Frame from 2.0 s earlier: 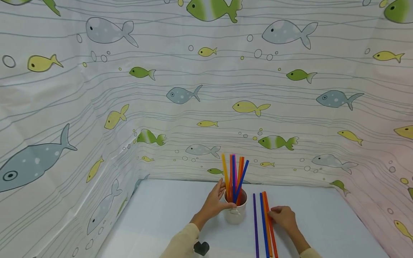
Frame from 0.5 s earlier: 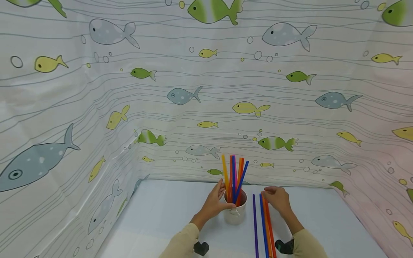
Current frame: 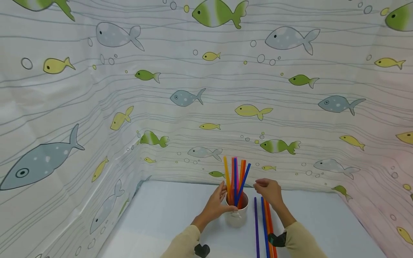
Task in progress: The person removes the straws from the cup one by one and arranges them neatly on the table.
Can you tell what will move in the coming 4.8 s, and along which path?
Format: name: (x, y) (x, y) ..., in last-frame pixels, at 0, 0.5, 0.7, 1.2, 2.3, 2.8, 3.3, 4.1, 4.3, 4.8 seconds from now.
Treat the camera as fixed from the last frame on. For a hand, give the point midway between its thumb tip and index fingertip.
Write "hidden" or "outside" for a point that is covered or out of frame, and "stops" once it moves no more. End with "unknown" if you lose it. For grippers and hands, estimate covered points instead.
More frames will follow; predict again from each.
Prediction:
red straw: (242, 185) (242, 185) (242, 185) (241, 185) (245, 180) (252, 173) (261, 167) (270, 189) (272, 196) (276, 214)
right hand: (252, 184) (244, 183) (242, 184) (240, 185) (243, 179) (251, 171) (260, 163) (270, 181) (271, 189) (272, 204)

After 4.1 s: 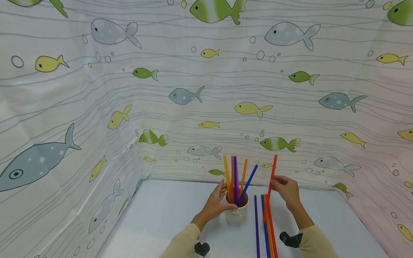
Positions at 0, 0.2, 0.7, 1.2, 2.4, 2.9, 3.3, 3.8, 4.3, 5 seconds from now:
red straw: (270, 188) (272, 195) (276, 213) (278, 220) (274, 226) stops
right hand: (270, 179) (271, 187) (272, 202) (275, 210) (273, 215) (274, 215) (274, 208) (268, 194) (258, 187) (247, 185)

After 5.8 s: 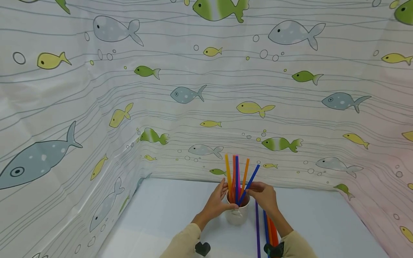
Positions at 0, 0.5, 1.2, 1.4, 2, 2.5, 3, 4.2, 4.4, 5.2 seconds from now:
blue straw: (248, 186) (248, 186) (250, 183) (252, 181) (264, 177) (275, 173) (283, 184) (280, 216) (280, 219) (280, 222)
right hand: (245, 188) (244, 187) (246, 184) (248, 181) (262, 172) (276, 168) (284, 174) (277, 204) (277, 207) (276, 211)

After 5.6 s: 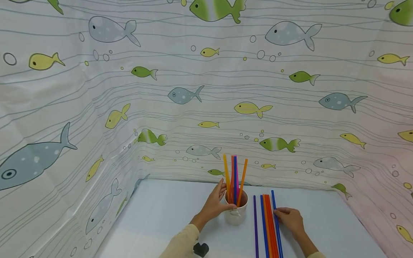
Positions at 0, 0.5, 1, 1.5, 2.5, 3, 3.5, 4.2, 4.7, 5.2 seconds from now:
orange straw: (242, 183) (242, 183) (242, 183) (242, 183) (242, 183) (242, 183) (242, 183) (246, 178) (252, 172) (267, 167)
right hand: (274, 213) (276, 214) (276, 210) (270, 195) (246, 180) (240, 181) (239, 183) (244, 176) (251, 167) (266, 159)

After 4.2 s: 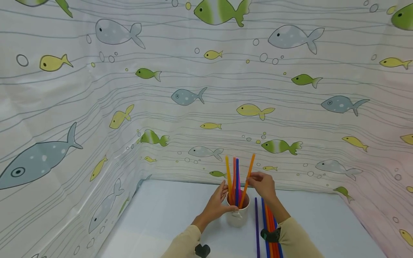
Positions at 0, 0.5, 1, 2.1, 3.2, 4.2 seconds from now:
orange straw: (248, 180) (254, 174) (269, 169) (282, 213) (282, 226) (280, 229)
right hand: (246, 177) (253, 168) (268, 161) (279, 202) (278, 216) (280, 217)

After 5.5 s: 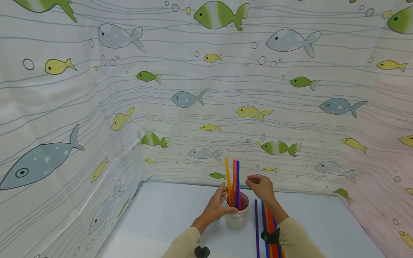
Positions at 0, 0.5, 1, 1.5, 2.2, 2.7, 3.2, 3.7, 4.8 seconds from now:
pink straw: (239, 186) (239, 186) (239, 185) (239, 185) (243, 178) (257, 164) (272, 174) (277, 198) (283, 226)
right hand: (244, 181) (237, 183) (235, 184) (235, 184) (240, 174) (255, 156) (270, 165) (275, 187) (280, 215)

